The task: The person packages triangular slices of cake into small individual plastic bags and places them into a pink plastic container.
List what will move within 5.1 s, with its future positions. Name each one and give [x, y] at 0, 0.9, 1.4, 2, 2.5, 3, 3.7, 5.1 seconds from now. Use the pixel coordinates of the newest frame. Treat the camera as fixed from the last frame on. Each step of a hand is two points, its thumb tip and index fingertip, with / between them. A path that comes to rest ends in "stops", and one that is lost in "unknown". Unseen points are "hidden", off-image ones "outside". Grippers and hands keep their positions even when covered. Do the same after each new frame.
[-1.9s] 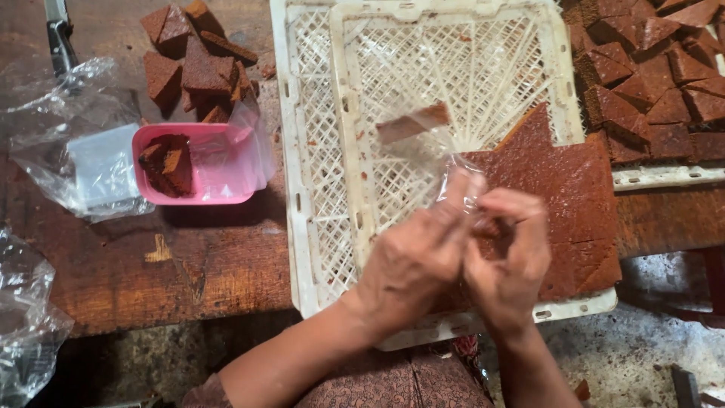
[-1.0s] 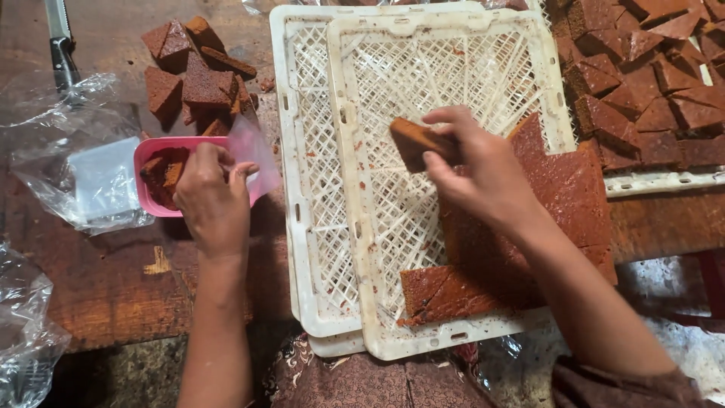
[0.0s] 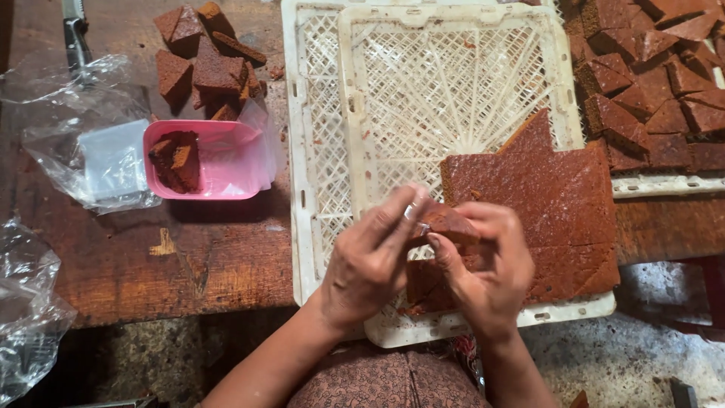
triangular brown cake slice: [462, 173] [462, 173] [462, 173] [463, 177] [488, 204] [460, 217] [461, 232] hidden
small clear plastic bag: [415, 213] [438, 196] [460, 213] hidden hidden hidden hidden hidden
small clear plastic bag: hidden hidden hidden [257, 137] [258, 136] [267, 142] [370, 182] hidden
left hand: [400, 225]/[424, 195] [446, 233]/[461, 193] [417, 238]/[429, 227] [245, 150]/[247, 142] [261, 150]/[243, 147] [258, 159]/[275, 147] [358, 199]/[376, 192] [249, 158]/[249, 141]
right hand: [430, 238]/[453, 221] [451, 243]/[467, 248] [440, 242]/[432, 227] [455, 196]/[430, 170] [493, 214]/[488, 189] [487, 243]/[469, 205] [475, 254]/[467, 217] [557, 148]/[527, 99]

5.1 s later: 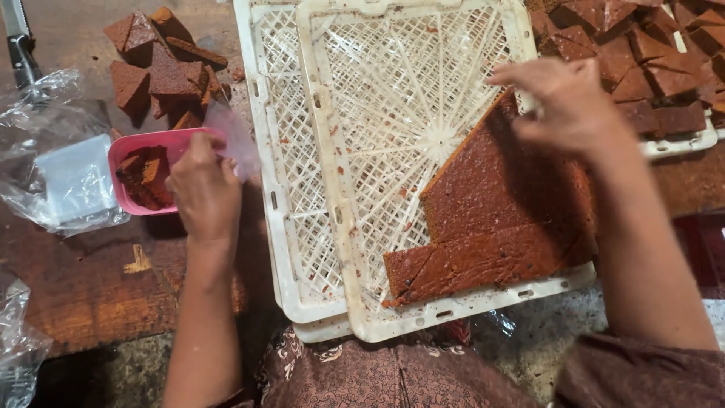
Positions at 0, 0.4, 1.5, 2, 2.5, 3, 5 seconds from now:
triangular brown cake slice: [502, 116] [522, 130] [395, 170] [402, 193] hidden hidden hidden
triangular brown cake slice: hidden [471, 163] [471, 163] [471, 163] [459, 176] [487, 176] [450, 191]
small clear plastic bag: [230, 136] [230, 137] [406, 163] [425, 198] hidden hidden hidden
small clear plastic bag: hidden hidden hidden hidden [222, 121] [225, 118] [457, 177]
left hand: [221, 160]/[218, 143] [203, 161]/[208, 154] [423, 238]/[430, 206] [420, 246]/[429, 222] [220, 155]/[211, 134] [214, 115]/[203, 132] [273, 142]/[251, 133]
right hand: [528, 125]/[494, 77] [529, 147]/[539, 120] [432, 217]/[444, 200] [422, 236]/[409, 217] [471, 194]/[456, 153] [490, 177]/[510, 157] [492, 182]/[476, 194]

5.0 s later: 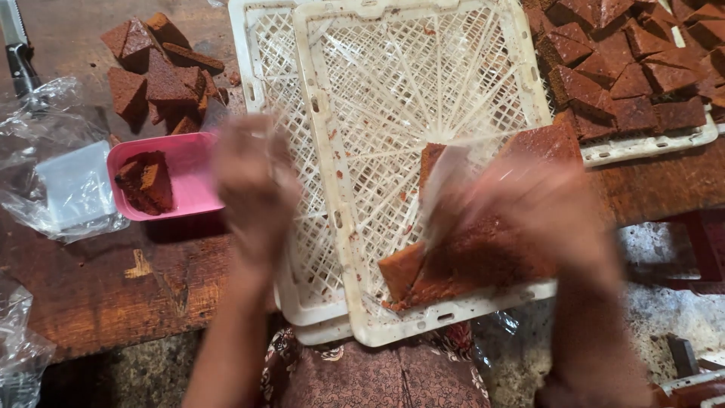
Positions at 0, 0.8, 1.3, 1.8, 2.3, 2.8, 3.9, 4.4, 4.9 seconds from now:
triangular brown cake slice: [436, 159] [481, 177] [437, 208] [432, 222] [442, 219] [451, 223] [398, 168] [431, 224] hidden
small clear plastic bag: hidden [204, 132] [304, 147] [368, 172] [377, 186] [411, 203] [405, 166] [426, 216] hidden
left hand: [271, 150]/[248, 142] [204, 153]/[192, 150] [296, 153]/[302, 126] [346, 179]/[362, 177] [345, 197]/[370, 183] [419, 219]/[418, 226] [458, 222]/[459, 198] [285, 120]/[263, 103] [224, 133]/[219, 137]
right hand: [488, 186]/[473, 198] [499, 188]/[502, 145] [464, 236]/[450, 186] [461, 240]/[439, 207] [447, 235]/[444, 206] [433, 219]/[419, 219] [448, 220]/[443, 196] [440, 259]/[424, 255] [435, 299]/[365, 271]

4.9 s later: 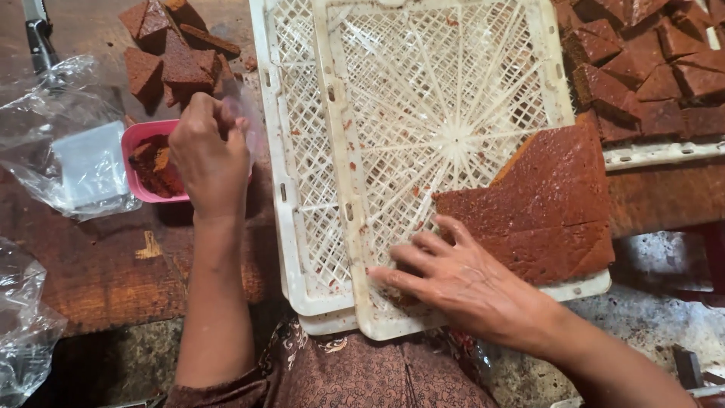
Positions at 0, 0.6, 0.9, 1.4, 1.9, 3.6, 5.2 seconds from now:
triangular brown cake slice: [413, 272] [447, 212] [497, 187] hidden hidden hidden hidden
triangular brown cake slice: [455, 205] [455, 205] [455, 205] [455, 205] [464, 222] hidden hidden
small clear plastic bag: [238, 113] [436, 208] [497, 187] hidden hidden hidden hidden
small clear plastic bag: hidden hidden hidden [237, 100] [240, 118] hidden hidden
left hand: [235, 120]/[231, 125] [415, 190]/[422, 156] [380, 202]/[401, 196] [229, 114]/[233, 112] [226, 138]/[238, 119] [202, 180]/[198, 170] [249, 78]/[232, 53]
right hand: [441, 299]/[372, 267] [432, 222]/[444, 195] [531, 163]/[512, 135] [493, 222]/[424, 186] [488, 241]/[429, 201] [550, 246]/[540, 172] [648, 71]/[653, 19]

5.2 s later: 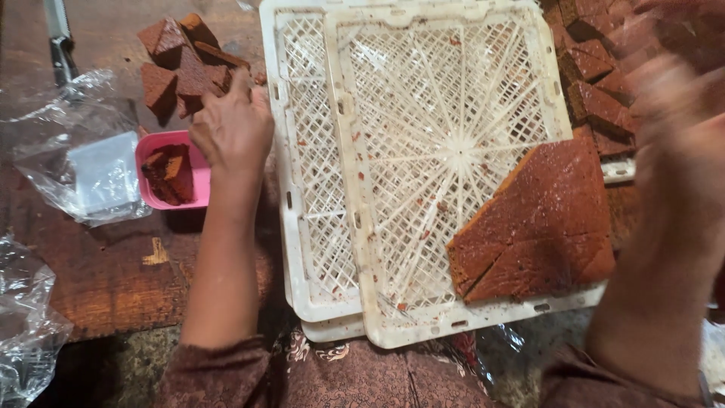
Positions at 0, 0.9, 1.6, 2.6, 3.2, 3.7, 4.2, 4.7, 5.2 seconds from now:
triangular brown cake slice: [476, 236] [426, 192] [413, 180] [413, 180] [438, 213] [431, 218] [442, 218] [386, 212] hidden
small clear plastic bag: hidden hidden [428, 242] [410, 204] [346, 142] [374, 158] [400, 165] [414, 205] hidden
left hand: [256, 91]/[240, 67] [311, 147]/[299, 149] [413, 209]/[382, 142] [371, 218]/[374, 201] [359, 172]/[360, 164] [369, 185]/[372, 163] [414, 209]/[438, 188] [451, 276]/[479, 240] [285, 187]/[253, 152]
right hand: [630, 88]/[633, 41] [443, 213]/[442, 156] [415, 225]/[409, 137] [449, 202]/[442, 143] [466, 240]/[436, 195] [460, 233]/[448, 209] [446, 239]/[449, 222] [441, 262]/[431, 240] [714, 188]/[659, 161]

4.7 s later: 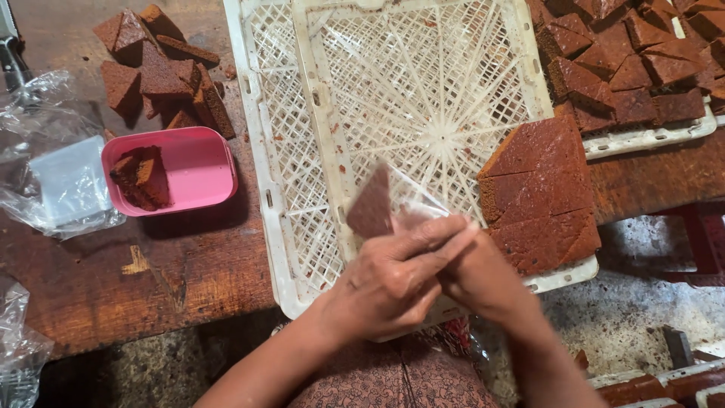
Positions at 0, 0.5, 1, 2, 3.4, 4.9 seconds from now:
triangular brown cake slice: hidden [585, 87] [585, 87] [550, 56] [467, 188] [442, 204]
cream plastic lattice tray: [439, 138] [439, 138] [398, 138] [388, 138] stops
clear pack of small plastic bags: [69, 182] [69, 182] [69, 182] [69, 182] [295, 59] [350, 166]
left hand: [442, 268]/[467, 231] [268, 187]/[234, 153] [299, 187]/[255, 153] [254, 345]/[263, 369] [239, 114]/[272, 96] [296, 160]/[295, 171]
right hand: [432, 254]/[422, 232] [697, 165]/[643, 140] [552, 163]/[534, 123] [536, 87]/[553, 42] [488, 202]/[497, 165] [371, 158]/[386, 153]

